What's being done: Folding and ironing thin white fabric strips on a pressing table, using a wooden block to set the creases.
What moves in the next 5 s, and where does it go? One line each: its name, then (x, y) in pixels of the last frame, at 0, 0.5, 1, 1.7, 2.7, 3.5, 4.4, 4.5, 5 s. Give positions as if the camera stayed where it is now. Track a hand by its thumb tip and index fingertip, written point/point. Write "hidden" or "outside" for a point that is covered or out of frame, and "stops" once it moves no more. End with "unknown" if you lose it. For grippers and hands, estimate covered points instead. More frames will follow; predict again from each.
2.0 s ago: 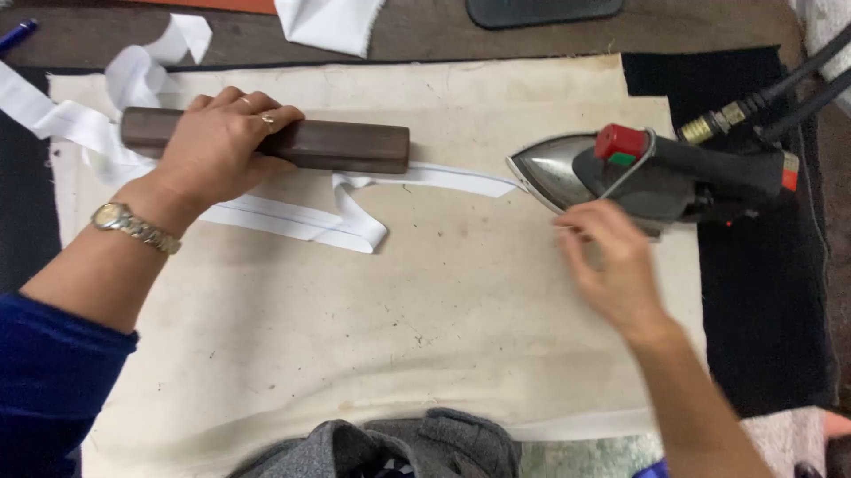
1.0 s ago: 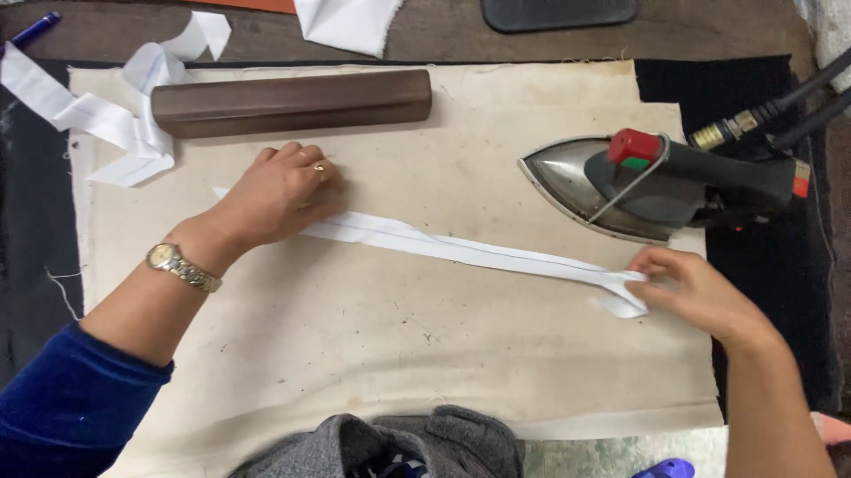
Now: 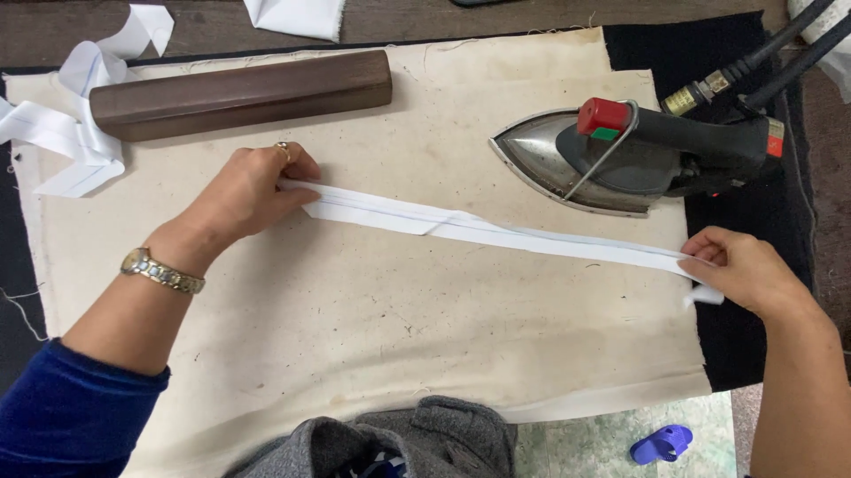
steam iron with red button: (625, 155) (625, 155) (625, 155) (625, 155) (625, 155) (625, 155) (614, 169) (606, 174) (587, 170)
left hand: (308, 197)/(312, 183) (345, 185)/(355, 174) (448, 220)/(458, 203) (433, 225)/(435, 219) (436, 244)/(436, 234) (437, 258)/(451, 225) stops
right hand: (685, 265)/(685, 264) (520, 237)/(504, 225) (510, 238)/(492, 221) (508, 242)/(491, 227) (505, 242)/(490, 226) (514, 232)/(502, 214) (615, 173)/(624, 166) (612, 175)/(621, 173) (599, 180)/(608, 176)

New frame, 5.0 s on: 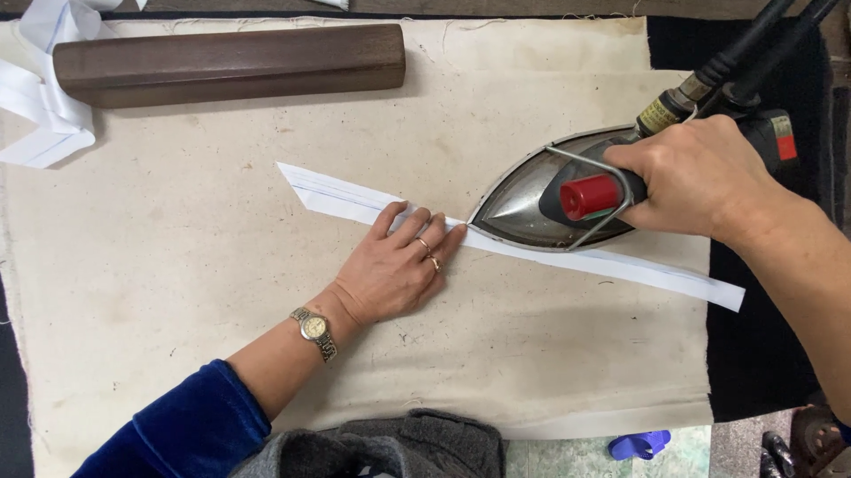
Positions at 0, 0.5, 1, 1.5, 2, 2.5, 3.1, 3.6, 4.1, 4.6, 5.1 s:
steam iron with red button: (620, 183) (605, 182) (608, 181) (607, 183) (608, 184) (592, 181) (589, 181) (582, 180) (572, 178) (570, 177) (556, 175)
left hand: (449, 270)/(461, 225) (442, 257)/(446, 231) (366, 180)/(383, 168) (417, 211)/(428, 214) (420, 211)/(419, 218) (423, 214)/(423, 215) (399, 212)/(411, 210) (399, 210)/(405, 213) (382, 208)/(403, 200) (379, 207)/(394, 203) (373, 208)/(391, 198)
right hand: (631, 194)/(642, 191) (611, 190)/(623, 195) (612, 195)/(620, 192) (611, 194)/(623, 196) (610, 195)/(621, 196) (594, 193)/(609, 191) (593, 192)/(605, 190) (582, 193)/(596, 188) (566, 190)/(584, 187) (566, 195)/(579, 183) (552, 193)/(566, 188)

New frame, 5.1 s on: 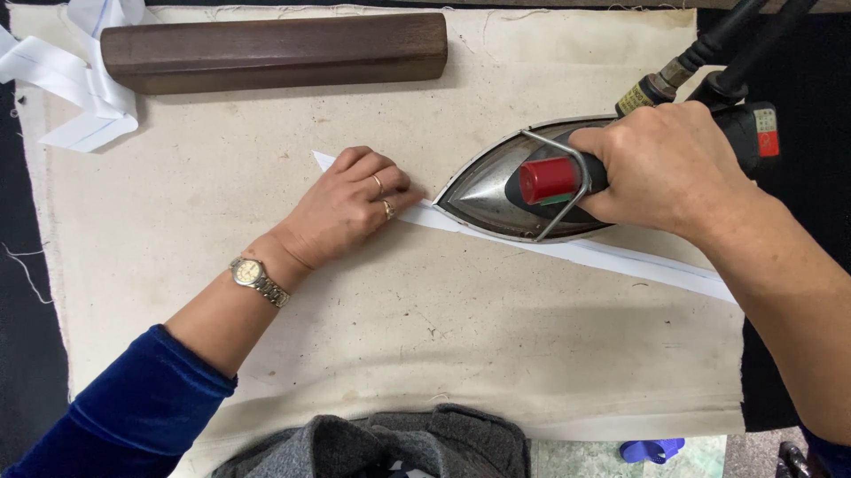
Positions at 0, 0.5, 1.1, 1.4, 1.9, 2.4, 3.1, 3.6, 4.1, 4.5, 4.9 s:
steam iron with red button: (597, 170) (595, 170) (579, 167) (579, 169) (579, 168) (566, 166) (564, 167) (548, 163) (547, 165) (546, 163) (530, 162)
left hand: (407, 198)/(426, 189) (400, 195)/(409, 195) (393, 197)/(414, 187) (387, 189)/(406, 188) (382, 189)/(393, 188) (374, 192)/(397, 180) (367, 184)/(376, 180) (363, 190)/(379, 182) (350, 182)/(364, 178) (351, 181)/(357, 181) (340, 186)/(363, 171)
right hand: (592, 189)/(608, 184) (592, 190)/(602, 182) (566, 185)/(583, 175) (564, 184)/(581, 177) (567, 181)/(582, 171) (552, 178)/(571, 172) (550, 174)/(565, 169) (529, 173)/(552, 164) (529, 173)/(554, 168) (525, 170)/(549, 166) (509, 167)/(532, 162)

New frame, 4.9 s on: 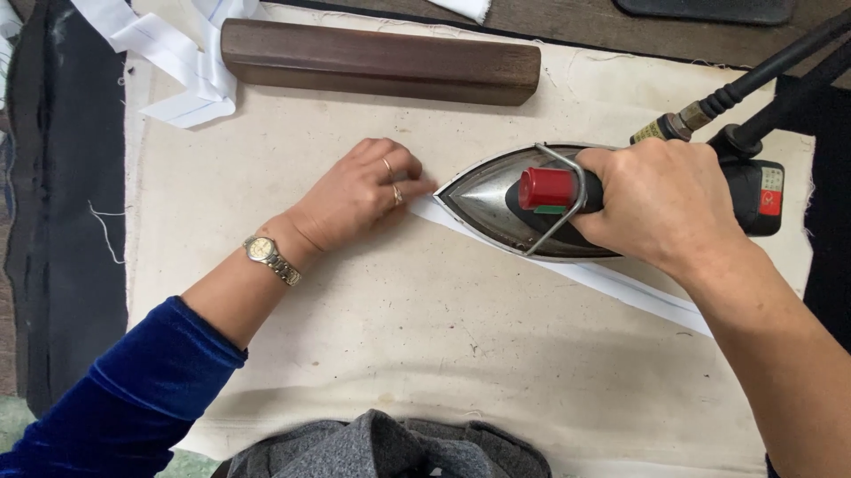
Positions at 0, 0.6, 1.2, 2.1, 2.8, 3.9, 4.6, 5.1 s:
steam iron with red button: (602, 198) (603, 198) (593, 195) (588, 194) (579, 190) (568, 187) stops
white fabric strip: (594, 278) (588, 275) (584, 276) (580, 274) (572, 271) (567, 270) stops
left hand: (410, 193)/(437, 183) (411, 190)/(418, 185) (410, 190)/(415, 186) (398, 189)/(410, 178) (382, 180)/(397, 173) (376, 184)/(388, 177) (374, 182)/(392, 172) (377, 177)/(389, 169)
right hand: (580, 199)/(604, 199) (585, 203)/(604, 199) (574, 197)/(594, 195) (569, 196)/(590, 197) (560, 196)/(579, 192) (552, 194)/(561, 191) (543, 192)/(558, 191) (545, 191)/(560, 193)

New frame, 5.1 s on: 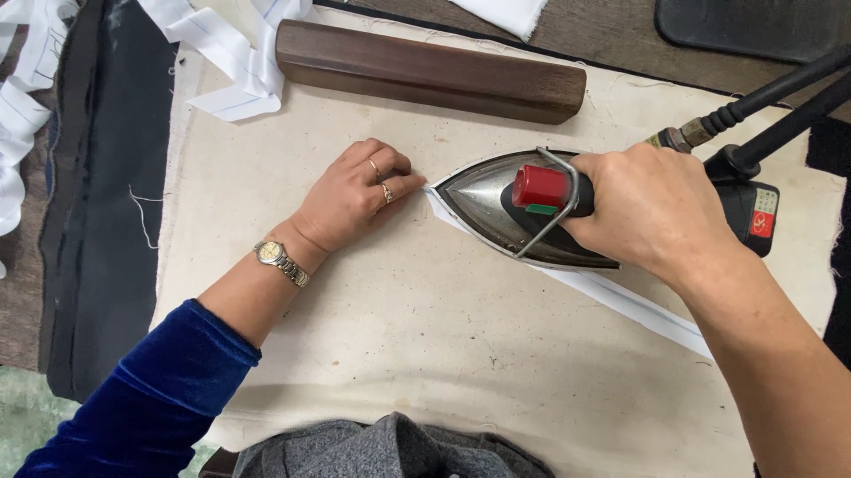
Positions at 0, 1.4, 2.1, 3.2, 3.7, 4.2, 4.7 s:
dark wooden block: (431, 72) (431, 72) (404, 84) (263, 149) (281, 145) (322, 151) (388, 164)
steam iron with red button: (598, 206) (571, 199) (567, 205) (588, 208) (598, 212) (633, 221) (688, 237)
white fabric strip: (610, 295) (632, 305) stops
left hand: (411, 184)/(424, 177) (303, 120)/(310, 63) (407, 123)/(420, 55) (286, 186)/(290, 117) (297, 183)/(304, 115) (330, 182)/(349, 126) (384, 195)/(413, 145)
right hand: (579, 211)/(594, 215) (557, 208)/(556, 196) (551, 212)/(555, 189) (566, 212)/(580, 213) (572, 214)/(594, 225) (627, 226)/(626, 235) (674, 247)/(689, 253)

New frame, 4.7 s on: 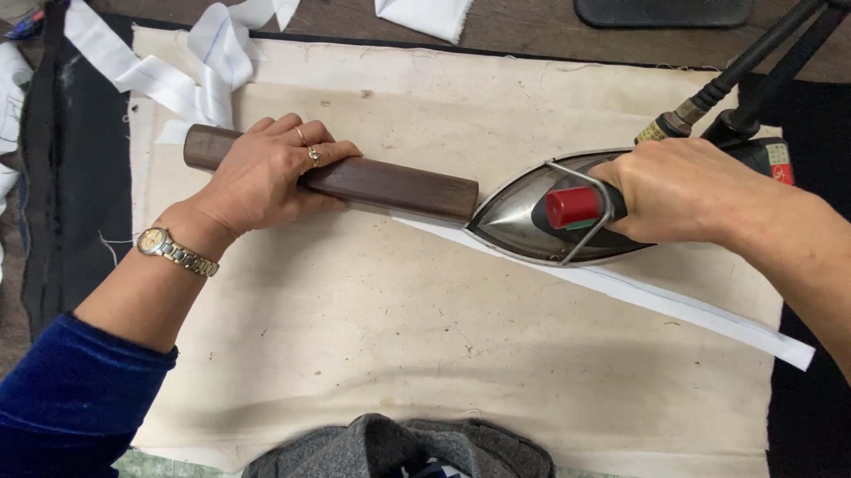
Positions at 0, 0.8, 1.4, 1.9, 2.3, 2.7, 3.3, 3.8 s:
dark wooden block: (331, 174) (400, 190) (419, 193) (470, 206) (503, 212) (507, 218) (533, 226) (533, 227)
steam iron with red button: (622, 203) (693, 217) (733, 219) (743, 210) (741, 209) (739, 206) (732, 201) (730, 198)
left hand: (339, 205)/(359, 154) (402, 221)/(427, 170) (417, 220)/(446, 173) (459, 230)/(496, 189) (489, 237)/(525, 193) (491, 243)/(531, 202) (522, 255)/(555, 210) (523, 256)/(554, 211)
right hand: (612, 214)/(626, 218) (683, 235)/(703, 233) (716, 231)/(746, 234) (729, 198)/(765, 217) (728, 197)/(759, 211) (718, 195)/(753, 210) (717, 188)/(746, 202) (711, 185)/(746, 199)

